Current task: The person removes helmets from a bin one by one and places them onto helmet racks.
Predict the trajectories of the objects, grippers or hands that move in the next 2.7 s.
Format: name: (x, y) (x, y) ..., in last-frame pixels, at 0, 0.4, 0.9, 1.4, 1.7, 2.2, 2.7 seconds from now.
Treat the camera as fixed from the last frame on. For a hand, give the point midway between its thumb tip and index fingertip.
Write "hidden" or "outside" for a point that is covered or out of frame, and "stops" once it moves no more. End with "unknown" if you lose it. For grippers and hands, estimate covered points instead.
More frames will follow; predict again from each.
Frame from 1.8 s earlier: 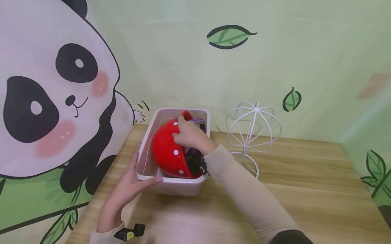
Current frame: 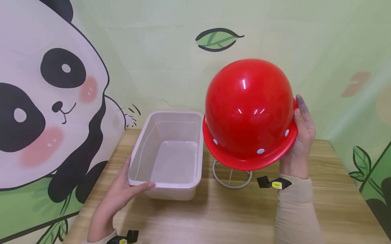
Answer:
red hard hat: (250, 114) (247, 125) (243, 132) (241, 132) (242, 133) (243, 136) (245, 136)
right hand: (286, 102) (278, 110) (269, 119) (264, 125) (264, 123) (267, 122) (271, 122)

